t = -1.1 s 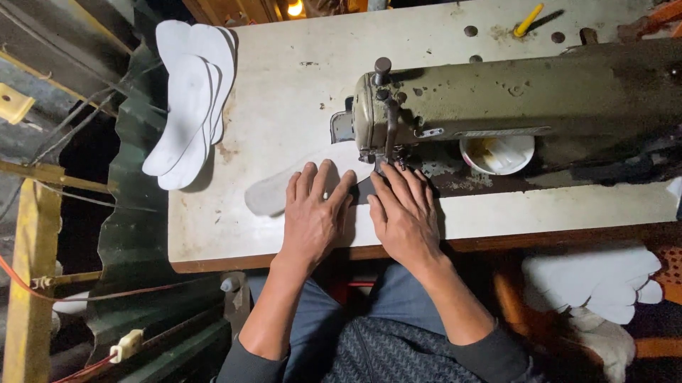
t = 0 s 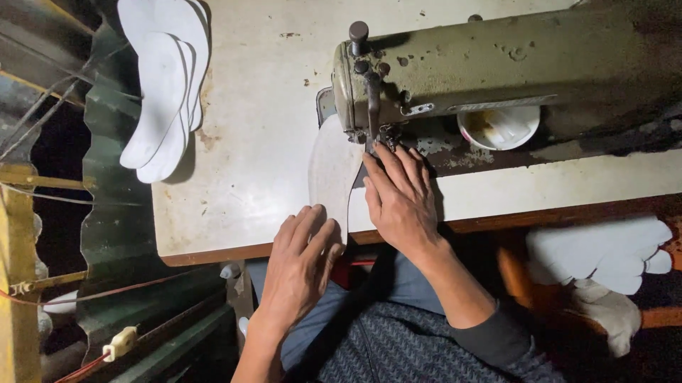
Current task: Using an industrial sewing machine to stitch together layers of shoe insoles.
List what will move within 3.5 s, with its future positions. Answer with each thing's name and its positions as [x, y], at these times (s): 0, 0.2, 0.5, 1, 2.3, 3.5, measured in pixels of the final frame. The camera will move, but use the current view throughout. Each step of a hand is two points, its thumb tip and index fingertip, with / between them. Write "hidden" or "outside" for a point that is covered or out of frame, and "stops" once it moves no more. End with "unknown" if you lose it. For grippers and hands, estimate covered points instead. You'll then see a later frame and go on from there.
light gray shoe insole: [335, 177] [337, 180] [342, 179] [345, 170] [350, 155] [354, 125]
left hand: [336, 246]/[334, 225] [344, 259]/[342, 234] [352, 253]/[352, 238] [365, 241]/[364, 227] [371, 210]/[364, 198] [356, 186]/[346, 161]
right hand: [368, 180]/[365, 156] [370, 180]/[366, 155] [373, 181]/[365, 157] [381, 181]/[367, 157] [386, 176]/[371, 158] [386, 175]/[373, 159]

